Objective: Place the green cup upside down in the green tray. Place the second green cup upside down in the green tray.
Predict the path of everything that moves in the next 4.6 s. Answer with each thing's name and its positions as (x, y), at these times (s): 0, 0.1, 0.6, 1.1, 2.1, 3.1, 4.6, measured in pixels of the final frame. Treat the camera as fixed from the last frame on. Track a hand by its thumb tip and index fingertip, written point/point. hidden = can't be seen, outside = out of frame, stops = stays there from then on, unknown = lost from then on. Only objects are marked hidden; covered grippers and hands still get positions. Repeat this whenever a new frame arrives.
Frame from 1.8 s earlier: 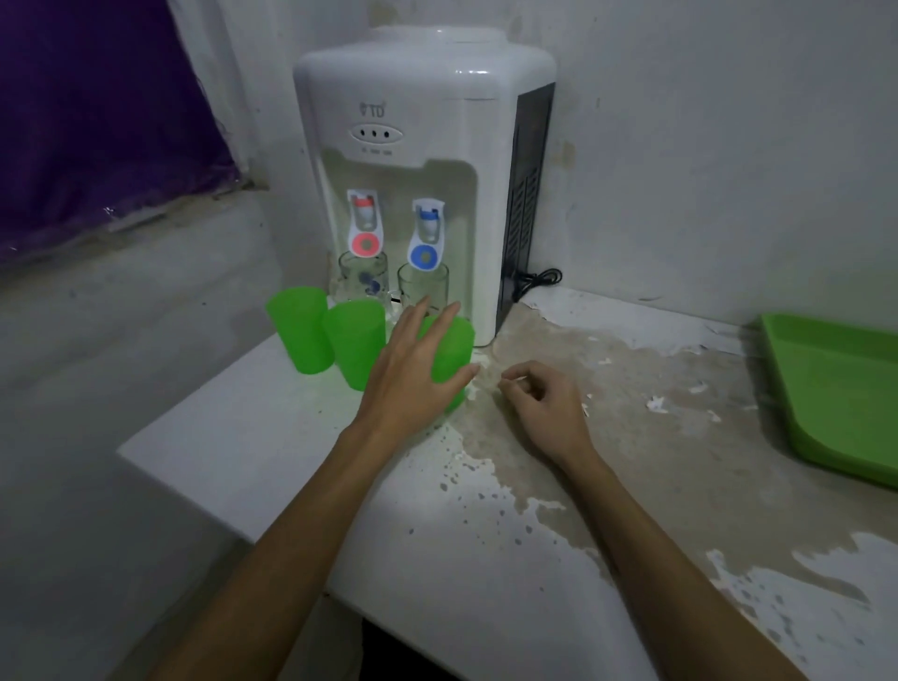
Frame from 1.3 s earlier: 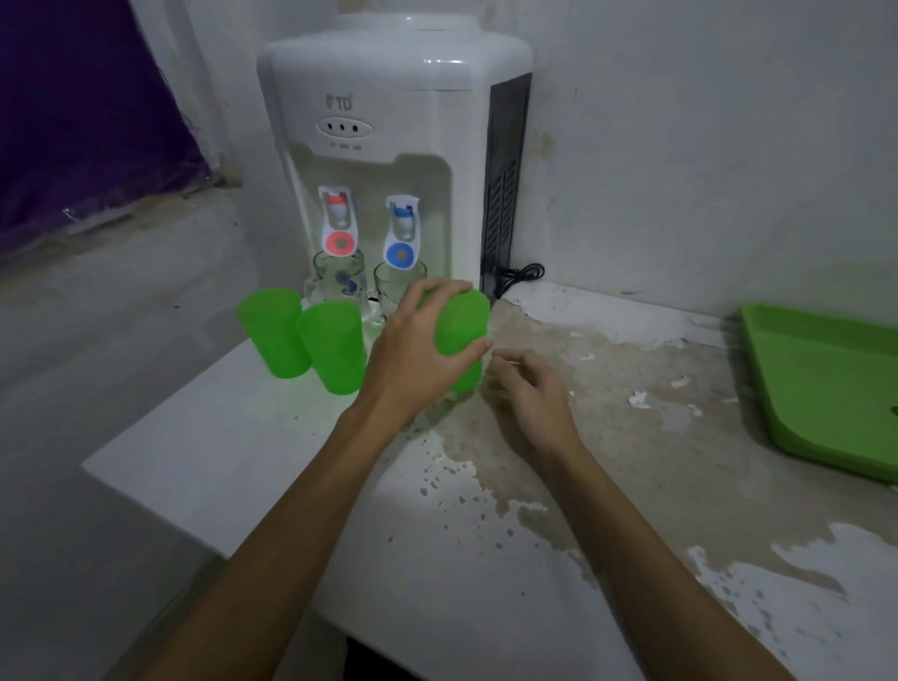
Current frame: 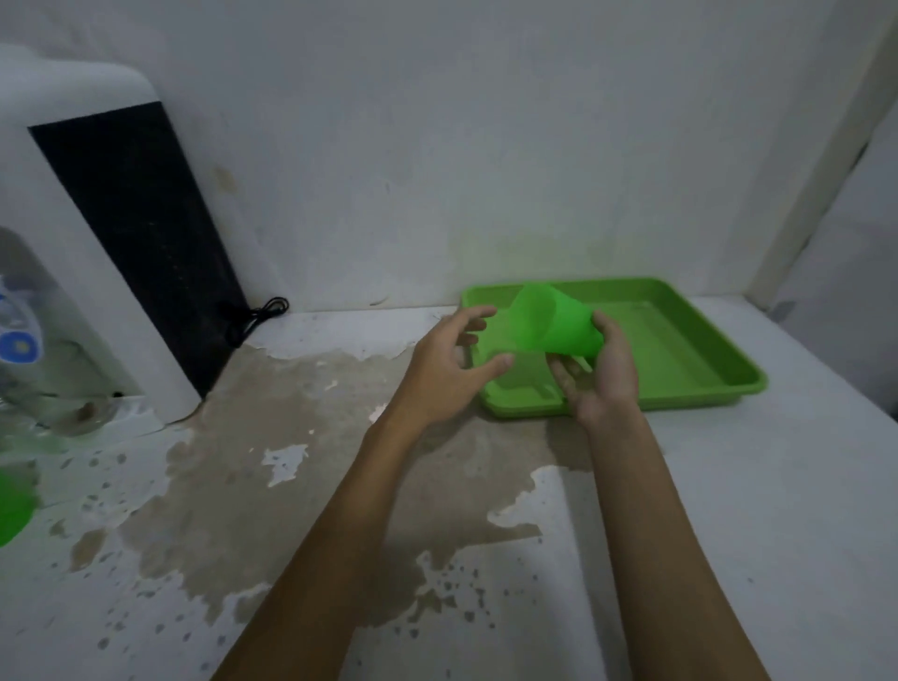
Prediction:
green plastic cup: (554, 322) (553, 330) (525, 355) (524, 360) hidden hidden (527, 361)
green plastic cup: (11, 506) (11, 506) (11, 506) (11, 506) (11, 506) outside (262, 369)
left hand: (508, 357)/(492, 310) (503, 361)/(492, 321) (491, 364)/(491, 337) (480, 368)/(483, 346) outside outside (265, 380)/(236, 361)
right hand: (587, 316)/(578, 319) (580, 315)/(595, 314) (516, 345)/(534, 303) (506, 369)/(534, 321) (107, 468)/(93, 478) (107, 474)/(91, 488) (299, 378)/(283, 388)

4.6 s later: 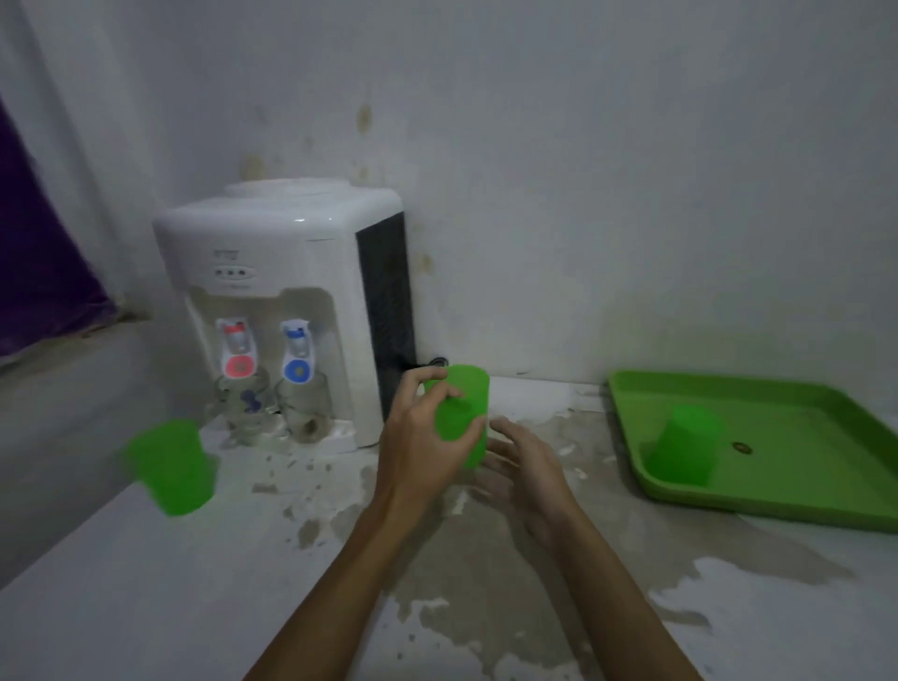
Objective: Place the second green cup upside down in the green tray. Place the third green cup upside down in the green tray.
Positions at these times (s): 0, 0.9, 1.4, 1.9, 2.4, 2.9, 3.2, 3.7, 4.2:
green plastic cup: (462, 413) (761, 454) (815, 451) (769, 456) stops
left hand: (479, 421)/(461, 402) (828, 469)/(811, 438) (736, 439)/(737, 421) (713, 453)/(721, 428) (717, 460)/(724, 430) (653, 445)/(659, 442) (505, 437)/(511, 433) (275, 453)/(270, 443) (205, 463)/(92, 444)
right hand: (494, 425)/(478, 431) (807, 465)/(756, 456) (880, 433)/outside (769, 444)/(791, 414) (759, 455)/(784, 420) (729, 435)/(730, 426) (545, 433)/(540, 426) (353, 454)/(344, 451) (299, 469)/(289, 467)

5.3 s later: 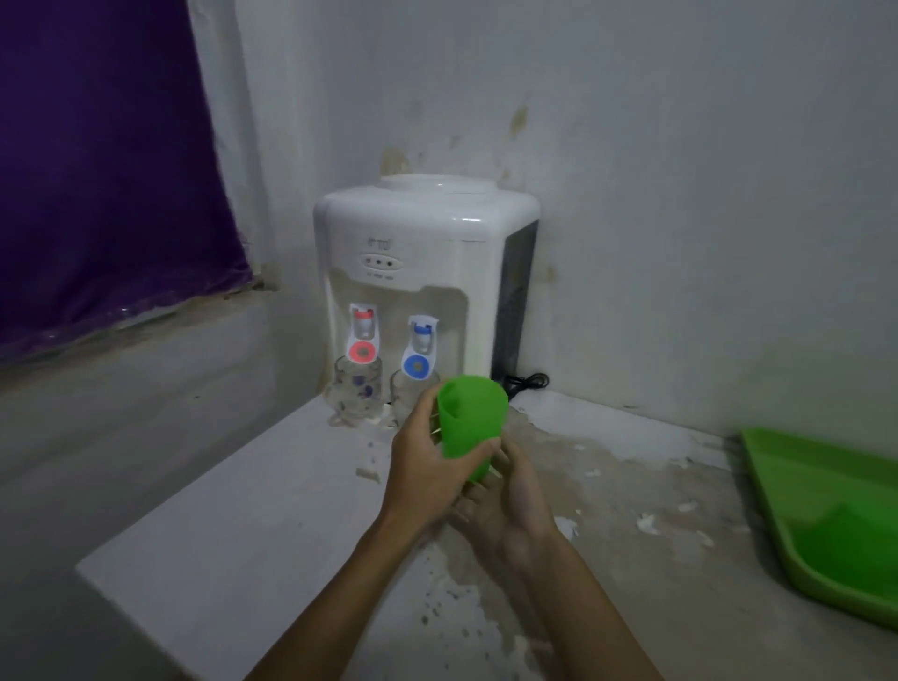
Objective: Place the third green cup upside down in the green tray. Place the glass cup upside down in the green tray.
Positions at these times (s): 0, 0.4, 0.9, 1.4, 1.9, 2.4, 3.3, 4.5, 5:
green plastic cup: (471, 424) (673, 454) outside outside outside outside outside stops
left hand: (498, 442)/(465, 386) (719, 489)/(681, 413) outside outside outside outside outside (671, 229)/(654, 195) (487, 314)/(477, 302)
right hand: (488, 436)/(451, 441) (686, 468)/(655, 468) outside outside outside outside outside (725, 218)/(745, 200) (544, 271)/(550, 271)

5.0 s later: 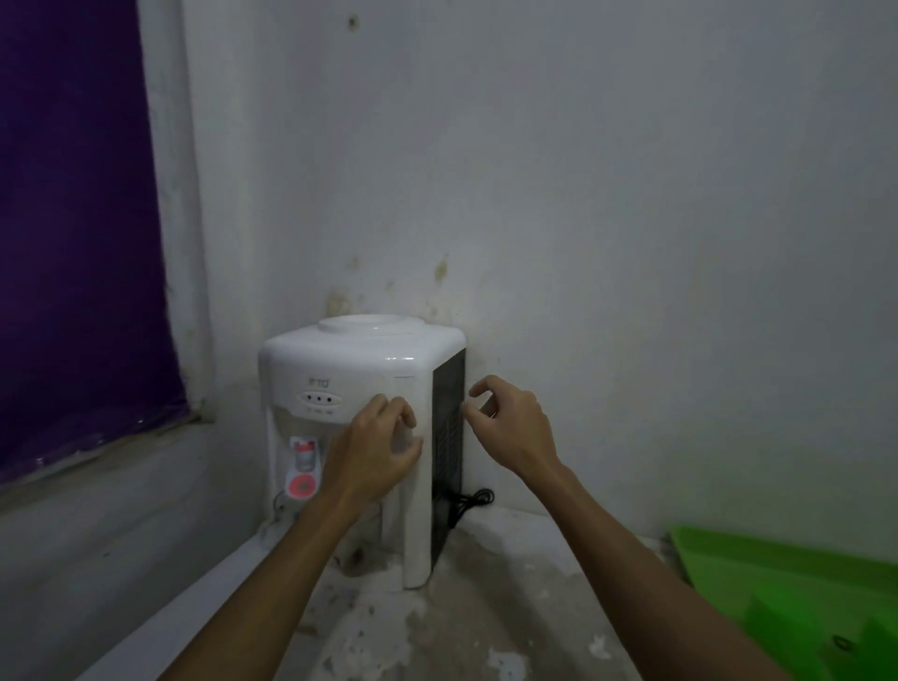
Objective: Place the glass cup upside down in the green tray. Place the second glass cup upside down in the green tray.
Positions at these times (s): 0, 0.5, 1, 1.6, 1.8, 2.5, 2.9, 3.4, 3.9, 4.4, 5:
glass mug with brown print: (358, 545) (358, 545) (352, 552) (469, 523) (550, 477) (782, 501) (786, 526) (758, 562) (751, 569) (756, 575) (756, 575)
left hand: (418, 442)/(408, 432) (376, 513)/(340, 464) (376, 528)/(344, 482) (489, 482)/(447, 468) (574, 444)/(522, 434) (800, 496)/(756, 449) (769, 531)/(750, 516) (739, 555)/(723, 543) (726, 557)/(716, 542) (627, 524)/(637, 523) (329, 532)/(325, 520)
right hand: (464, 401)/(470, 400) (414, 430)/(423, 434) (417, 433)/(424, 438) (489, 449)/(490, 472) (574, 445)/(548, 472) (804, 463)/(796, 485) (742, 509)/(771, 491) (732, 569)/(739, 543) (727, 574)/(733, 551) (630, 488)/(634, 490) (358, 515)/(360, 521)

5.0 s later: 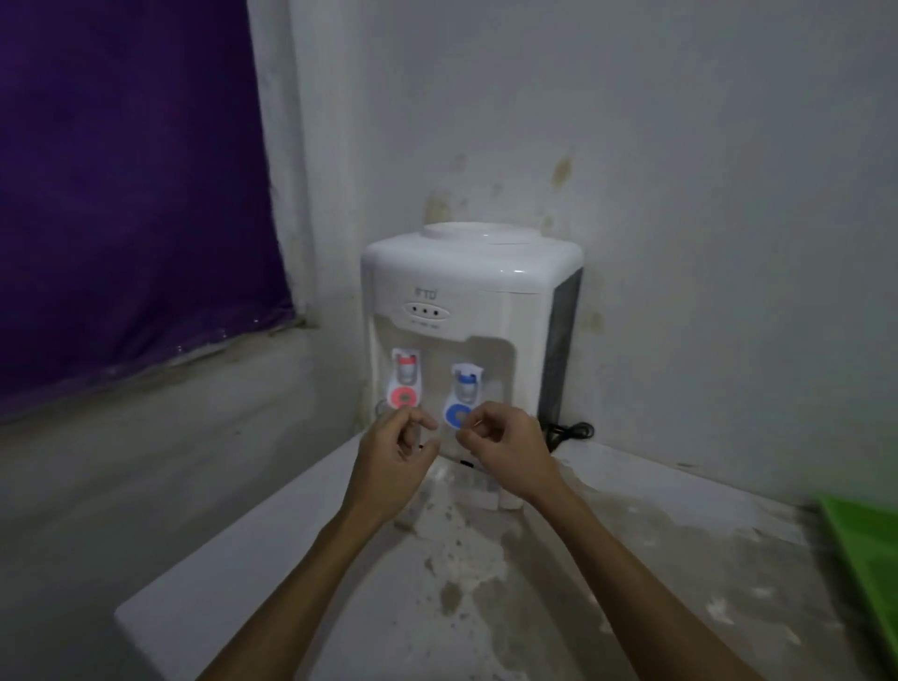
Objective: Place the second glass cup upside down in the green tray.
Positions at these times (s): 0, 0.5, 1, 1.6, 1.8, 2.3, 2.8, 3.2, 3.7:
glass mug with blue flower print: (393, 424) (402, 421) (391, 434) (518, 428) (670, 433) outside outside outside outside
left hand: (434, 446)/(432, 435) (430, 433)/(389, 389) (413, 438)/(380, 396) (546, 424)/(519, 371) (723, 430)/(677, 367) outside outside outside outside
right hand: (464, 434)/(466, 440) (453, 430)/(451, 439) (470, 433)/(466, 442) (557, 422)/(537, 446) (713, 430)/(657, 432) outside outside outside outside

